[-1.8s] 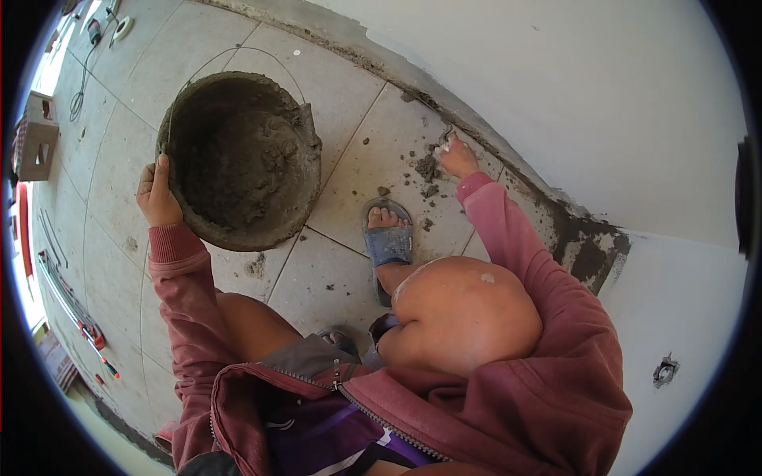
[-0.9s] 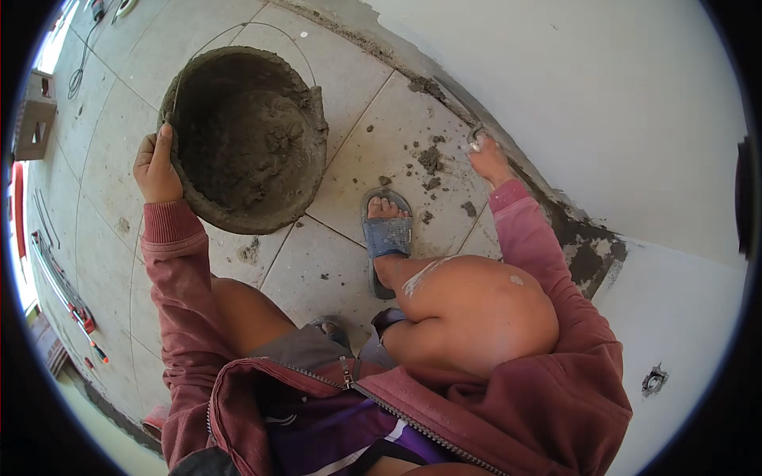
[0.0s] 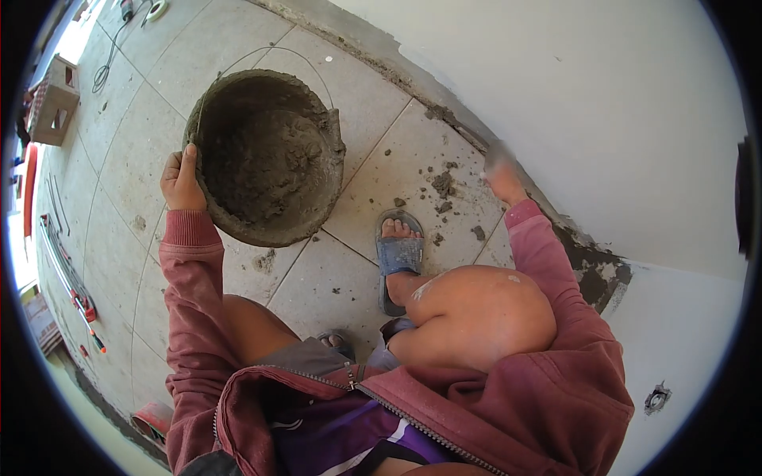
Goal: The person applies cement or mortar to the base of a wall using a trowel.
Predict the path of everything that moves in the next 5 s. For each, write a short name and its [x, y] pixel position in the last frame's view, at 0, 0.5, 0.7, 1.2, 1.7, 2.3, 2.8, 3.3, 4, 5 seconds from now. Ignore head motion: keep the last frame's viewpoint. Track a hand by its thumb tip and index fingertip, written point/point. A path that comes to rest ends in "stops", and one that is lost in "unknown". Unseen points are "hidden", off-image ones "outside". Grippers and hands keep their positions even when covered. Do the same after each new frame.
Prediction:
mortar bucket with wire handle: [264, 158] [264, 159] [261, 154] [259, 136] [259, 109] [175, 82] [115, 54] [109, 42] [102, 56] [106, 60]
pointed trowel with wooden handle: [488, 151] [444, 136] [459, 130] [367, 93] [357, 98] [366, 86] [308, 26] outside [121, 29] [112, 56]
left hand: [189, 145]/[195, 158] [194, 150]/[198, 171] [200, 142]/[201, 166] [185, 140]/[192, 156] [197, 127]/[204, 146] [125, 75]/[121, 89] [102, 54]/[100, 63] [100, 39]/[99, 46] [84, 71]/[84, 74] [78, 79]/[81, 77]
right hand: [484, 172]/[490, 171] [449, 165]/[455, 167] [453, 155]/[461, 153] [356, 131]/[366, 128] [355, 113]/[359, 102] [384, 82]/[389, 72] [307, 64]/[320, 54] outside [129, 31]/[133, 31] [125, 47]/[136, 44]

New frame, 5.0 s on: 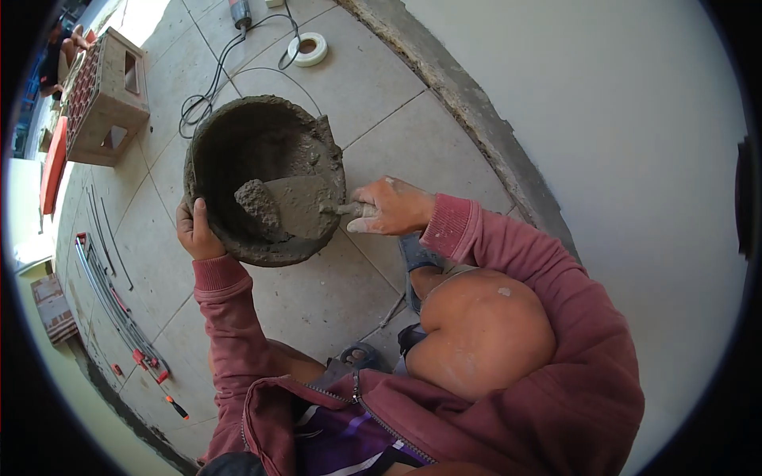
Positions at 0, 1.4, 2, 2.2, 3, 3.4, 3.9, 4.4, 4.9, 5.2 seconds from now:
mortar bucket with wire handle: [264, 178] [266, 175] [270, 172] [270, 170] [270, 170] [267, 171] [268, 177] [287, 171] [268, 177] [264, 179]
pointed trowel with wooden handle: [305, 206] [469, 139] [481, 153] [468, 137] [489, 156] [488, 138] [325, 187] [392, 217] [482, 171] [492, 173]
left hand: [199, 200]/[201, 191] [201, 193]/[200, 182] [210, 186]/[208, 177] [211, 179]/[209, 170] [218, 173]/[215, 166] [217, 174]/[212, 166] [238, 185]/[233, 182] [232, 181]/[230, 174] [197, 196]/[199, 184] [194, 201]/[197, 192]
right hand: [358, 225]/[365, 208] [456, 162]/[464, 161] [464, 177]/[472, 171] [455, 162]/[464, 155] [482, 185]/[486, 186] [473, 172]/[478, 170] [363, 189]/[367, 179] [436, 221]/[441, 231] [479, 213]/[479, 216] [483, 199]/[488, 200]

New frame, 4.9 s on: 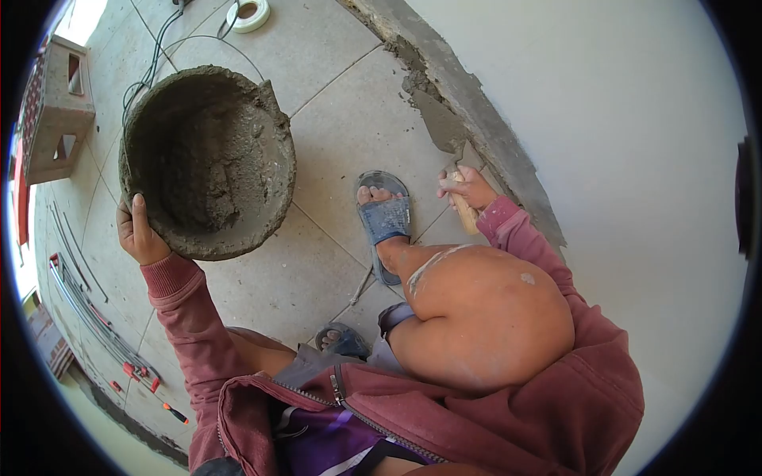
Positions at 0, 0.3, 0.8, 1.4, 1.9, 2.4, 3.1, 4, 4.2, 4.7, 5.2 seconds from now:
pointed trowel with wooden handle: [448, 132] [458, 132] [468, 132] [454, 111] [441, 128] [471, 136] [440, 105] [406, 58] [414, 69] [377, 66] [401, 56]
left hand: [137, 199]/[138, 185] [135, 205]/[138, 194] [138, 200]/[138, 189] [138, 199]/[136, 185] [139, 194]/[137, 181] [137, 195]/[139, 184] [141, 185]/[141, 173] [149, 172]/[146, 161] [148, 175]/[146, 164] [146, 175]/[144, 163] [142, 182]/[139, 170]
right hand: [447, 178]/[447, 181] [450, 161]/[455, 162] [457, 161]/[460, 162] [441, 136]/[451, 132] [432, 159]/[439, 163] [462, 164]/[463, 165] [434, 135]/[444, 129] [400, 87]/[408, 87] [406, 97]/[414, 95] [388, 99]/[397, 99] [395, 79]/[402, 83]

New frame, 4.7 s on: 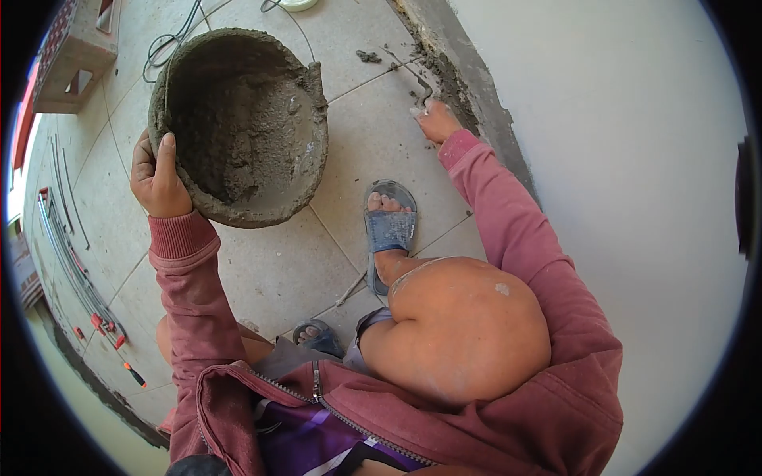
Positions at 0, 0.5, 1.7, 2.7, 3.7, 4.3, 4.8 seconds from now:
mortar bucket with wire handle: [238, 129] [233, 132] [229, 136] [223, 139] [224, 138] [233, 137] [235, 136]
pointed trowel with wooden handle: [417, 79] [443, 75] [459, 122] [452, 82] [439, 68] [453, 106] [474, 165]
left hand: [166, 135]/[165, 121] [159, 141]/[158, 127] [154, 153]/[155, 140] [156, 157]/[152, 144] [158, 154]/[154, 141] stops
right hand: [420, 114]/[428, 116] [432, 95]/[436, 101] [450, 153]/[460, 151] [443, 108]/[443, 117] [420, 96]/[426, 103] [443, 129]/[448, 132] [465, 185]/[472, 187]

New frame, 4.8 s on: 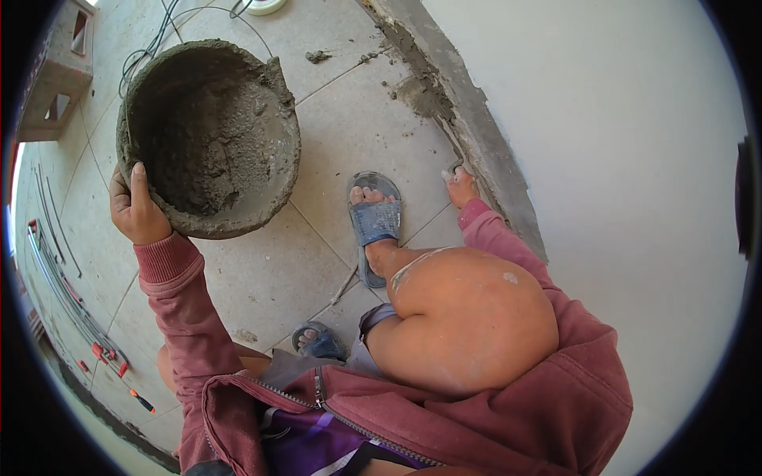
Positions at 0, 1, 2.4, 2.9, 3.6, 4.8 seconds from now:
mortar bucket with wire handle: [210, 139] [212, 136] [211, 138] [212, 135] [215, 130] [224, 130]
pointed trowel with wooden handle: [454, 148] [423, 111] [459, 129] [417, 60] [429, 75] [424, 80]
left hand: [136, 166]/[133, 152] [135, 162]/[135, 148] [136, 161]/[134, 148] [138, 158]/[133, 144] [140, 149]/[136, 134] [145, 144]/[141, 127]
right hand: [447, 168]/[454, 170] [412, 138]/[421, 138] [455, 152]/[464, 150] [406, 87]/[415, 93] [418, 104]/[428, 105] [414, 103]/[421, 104]

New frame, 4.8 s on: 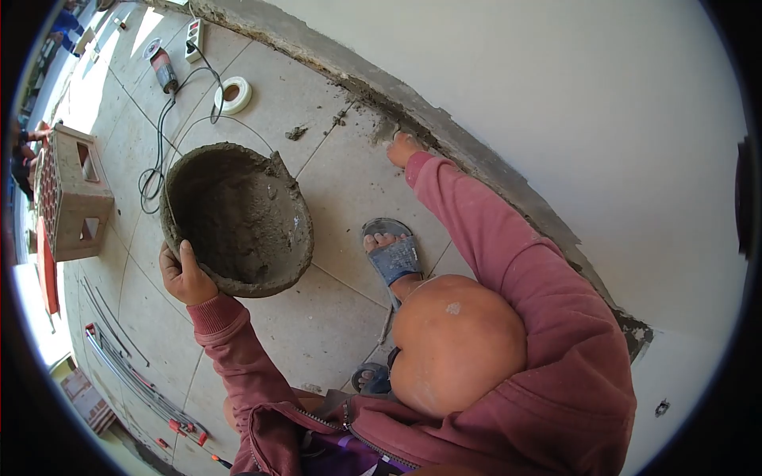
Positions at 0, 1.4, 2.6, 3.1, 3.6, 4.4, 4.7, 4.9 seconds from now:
mortar bucket with wire handle: [237, 220] [221, 238] [203, 249] [199, 213] [183, 216] [180, 205] stops
pointed trowel with wooden handle: [392, 123] [285, 259] [356, 124] [291, 140] [349, 103] [348, 98] [335, 84] [336, 79]
left hand: [183, 243]/[177, 231] [187, 259]/[180, 252] [164, 274]/[161, 270] [143, 236]/[146, 229] [133, 220]/[137, 221] [131, 214]/[138, 211] stops
right hand: [391, 146]/[399, 144] [312, 247]/[338, 250] [365, 164]/[373, 162] [302, 176]/[312, 175] [348, 138]/[360, 131] [342, 125]/[357, 122] [332, 110]/[341, 114] [338, 106]/[345, 111]

